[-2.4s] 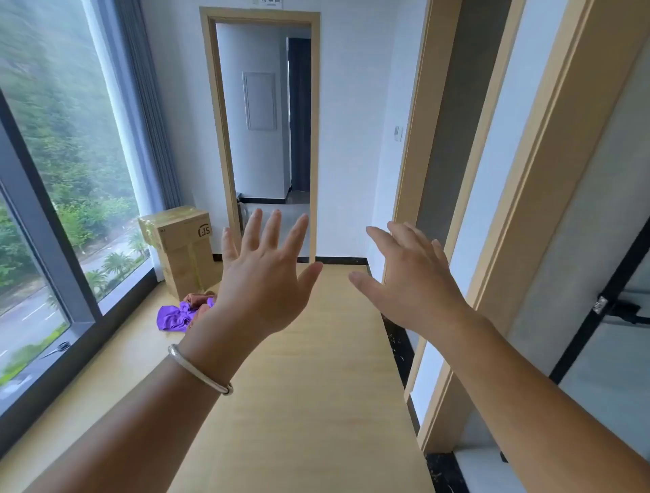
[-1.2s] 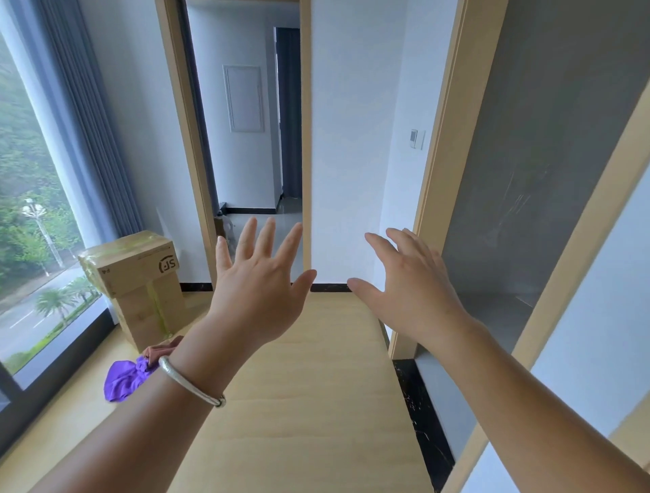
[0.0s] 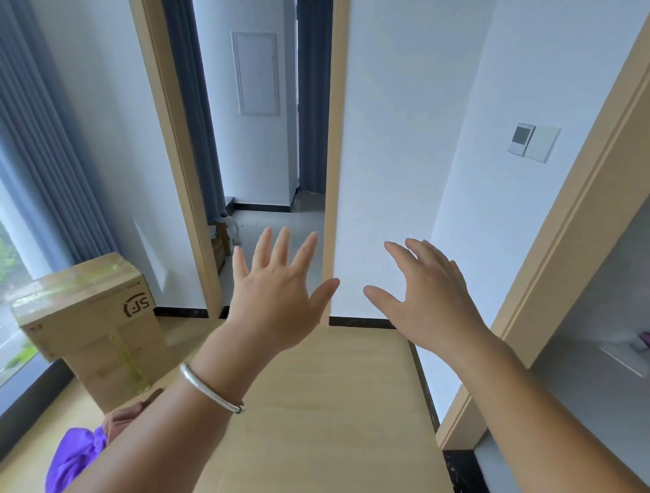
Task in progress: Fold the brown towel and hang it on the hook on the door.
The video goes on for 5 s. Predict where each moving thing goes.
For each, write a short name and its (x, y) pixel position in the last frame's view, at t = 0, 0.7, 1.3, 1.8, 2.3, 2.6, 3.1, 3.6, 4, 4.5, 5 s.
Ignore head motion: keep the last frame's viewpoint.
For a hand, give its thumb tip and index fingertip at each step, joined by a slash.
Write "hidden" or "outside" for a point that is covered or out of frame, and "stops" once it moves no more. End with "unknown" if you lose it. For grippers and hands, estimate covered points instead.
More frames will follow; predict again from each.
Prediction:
brown towel with white tag: hidden hidden hidden (116, 473) (116, 473) (116, 473) (116, 473) outside outside outside outside
left hand: (337, 274)/(313, 224) (285, 207)/(267, 184) (135, 201)/(106, 190) (36, 276)/outside (86, 363)/(54, 385) (126, 404)/(104, 420) outside outside outside outside outside
right hand: (369, 284)/(388, 239) (308, 209)/(314, 187) (151, 200)/(148, 182) (64, 254)/(42, 243) (103, 339)/(81, 341) (126, 378)/(109, 379) (130, 456)/(114, 465) outside outside (87, 483)/outside outside

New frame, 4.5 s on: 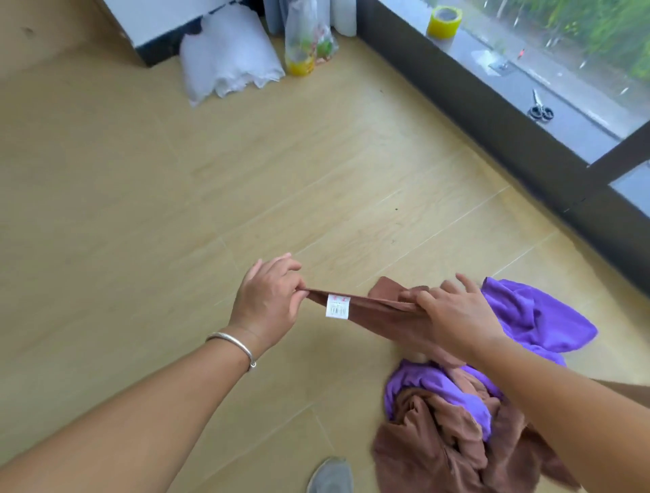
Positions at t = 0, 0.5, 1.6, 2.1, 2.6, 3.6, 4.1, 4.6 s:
brown towel with white tag: (391, 317) (146, 196) outside outside outside outside outside (297, 468)
left hand: (301, 296)/(300, 296) (21, 163)/(9, 161) outside outside outside outside outside (210, 439)/(213, 444)
right hand: (429, 324)/(421, 311) (272, 157)/(278, 171) outside outside outside outside outside (314, 358)/(318, 353)

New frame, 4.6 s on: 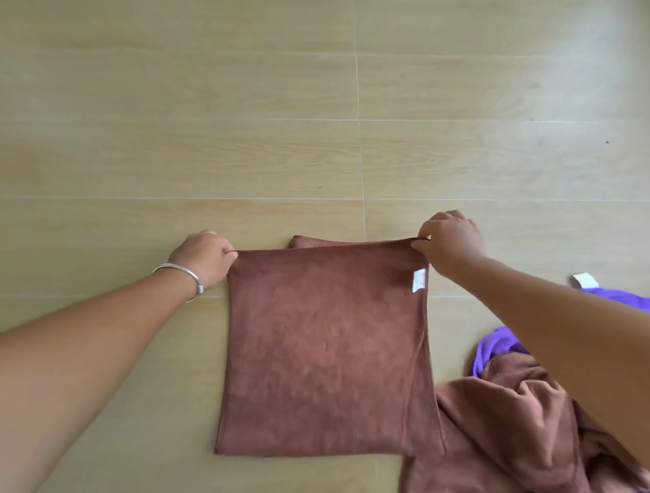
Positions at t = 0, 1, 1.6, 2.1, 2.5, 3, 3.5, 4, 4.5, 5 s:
brown towel with white tag: (327, 351) (319, 268) (321, 292) (323, 293) (325, 293) (320, 293) (322, 292) (303, 297) (296, 259) (298, 258)
left hand: (230, 251)/(229, 261) (253, 211)/(254, 201) (252, 288)/(256, 269) (267, 293)/(276, 274) (286, 303)/(293, 300) (213, 333)/(215, 318) (216, 318)/(225, 304) (181, 257)/(178, 250) (250, 286)/(243, 253) (229, 352)/(238, 330)
right hand: (415, 239)/(420, 239) (410, 197)/(399, 186) (384, 321)/(382, 308) (365, 321)/(367, 301) (352, 320)/(352, 303) (351, 323)/(350, 301) (393, 310)/(383, 299) (398, 252)/(406, 249) (347, 261)/(342, 229) (388, 313)/(380, 295)

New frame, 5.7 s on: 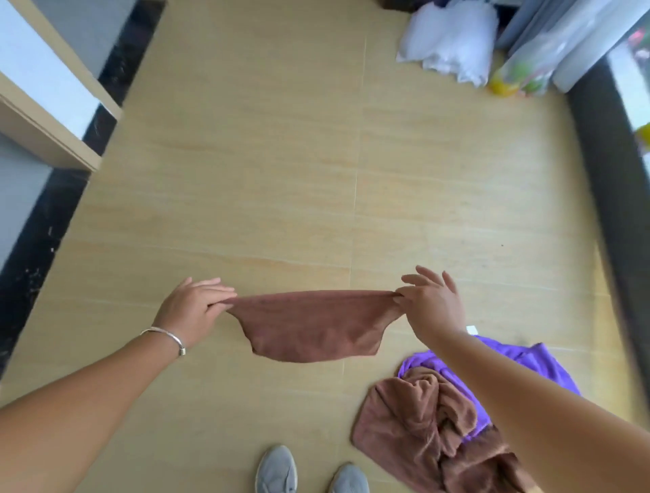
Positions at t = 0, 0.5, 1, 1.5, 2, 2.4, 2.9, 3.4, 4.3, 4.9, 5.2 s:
brown towel with white tag: (315, 323) hidden hidden hidden hidden hidden hidden hidden outside outside outside

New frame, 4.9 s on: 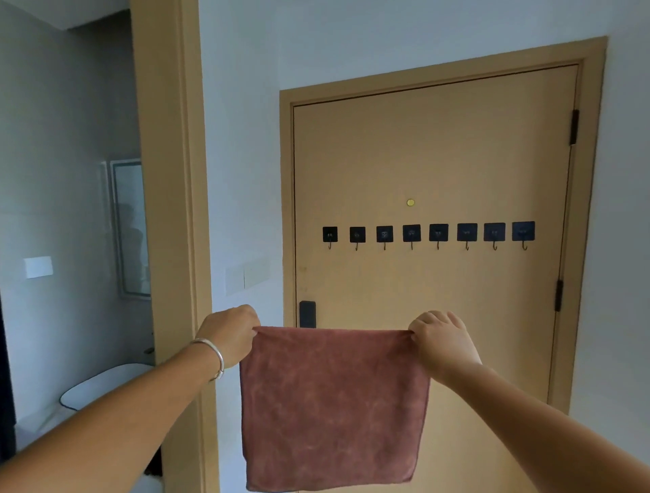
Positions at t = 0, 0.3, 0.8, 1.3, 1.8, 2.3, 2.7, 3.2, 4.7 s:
brown towel with white tag: (333, 407) (328, 347) (316, 305) (322, 279) (322, 272) (325, 279) (323, 282) (324, 282) (327, 286)
left hand: (250, 325)/(252, 337) (266, 292)/(273, 299) (273, 264)/(283, 267) (299, 257)/(305, 254) (308, 245)/(314, 238) (319, 267)/(314, 267) (315, 265)/(319, 260) (327, 260)/(327, 259) (312, 271)/(309, 256)
right hand: (415, 332)/(406, 330) (394, 294)/(388, 297) (369, 266)/(364, 271) (357, 249)/(347, 252) (351, 243)/(343, 239) (342, 263)/(339, 259) (341, 274)/(337, 262) (332, 270)/(330, 249) (344, 279)/(335, 262)

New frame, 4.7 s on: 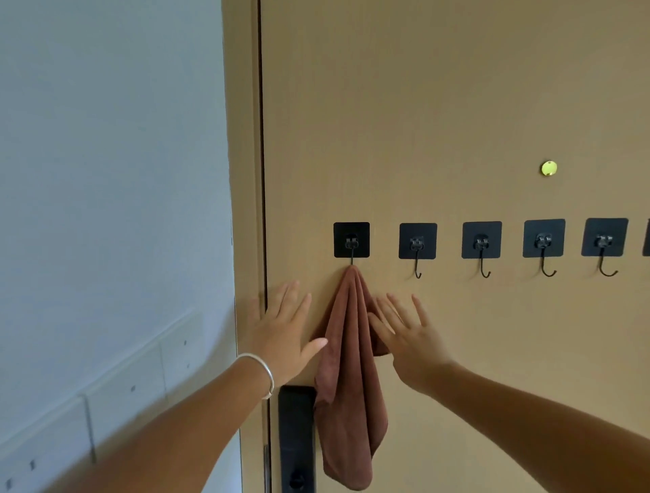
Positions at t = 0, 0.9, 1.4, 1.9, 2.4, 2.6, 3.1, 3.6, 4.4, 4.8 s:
left hand: (324, 336)/(307, 291) outside unknown
right hand: (393, 344)/(369, 305) outside unknown

